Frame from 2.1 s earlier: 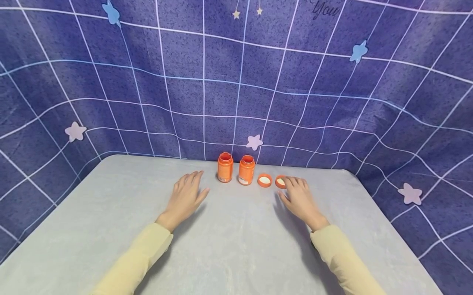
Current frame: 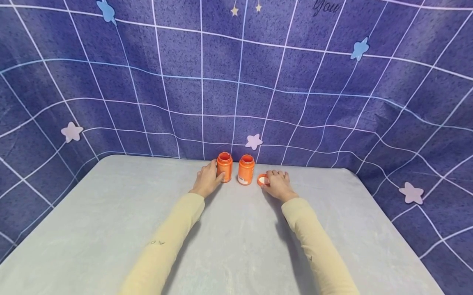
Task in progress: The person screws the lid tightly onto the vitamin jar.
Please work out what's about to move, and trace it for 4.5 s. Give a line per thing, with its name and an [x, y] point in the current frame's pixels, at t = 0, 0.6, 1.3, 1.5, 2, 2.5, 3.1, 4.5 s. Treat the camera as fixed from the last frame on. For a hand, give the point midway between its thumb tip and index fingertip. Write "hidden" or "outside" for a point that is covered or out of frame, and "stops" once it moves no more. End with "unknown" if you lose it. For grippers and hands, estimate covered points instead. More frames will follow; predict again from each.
orange vitamin jar: [225, 168] [224, 168] [223, 169] [223, 170] [222, 172] [224, 176] [229, 184] [237, 200]
orange screw lid with white liner: [263, 180] [263, 180] [263, 181] [263, 181] [263, 183] [262, 183] [261, 187] [260, 190]
left hand: [216, 167] [217, 166] [216, 168] [216, 169] [217, 170] [219, 173] [223, 182] [231, 198]
right hand: [259, 180] [259, 182] [258, 183] [258, 183] [258, 184] [257, 185] [257, 188] [256, 191]

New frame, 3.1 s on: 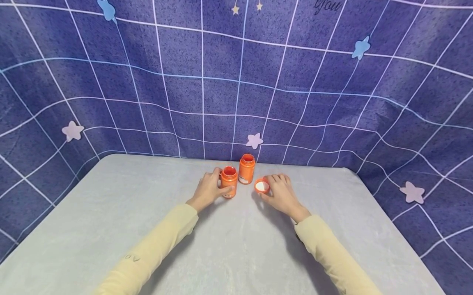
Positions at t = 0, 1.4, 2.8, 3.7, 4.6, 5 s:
orange vitamin jar: [229, 183] [237, 199] stops
orange screw lid with white liner: [262, 186] [261, 189] [257, 188] [257, 186] [254, 184] [250, 184]
left hand: [223, 181] [232, 197] [234, 204] stops
right hand: [257, 187] [256, 190] [252, 190] [251, 188] [249, 184] [248, 185]

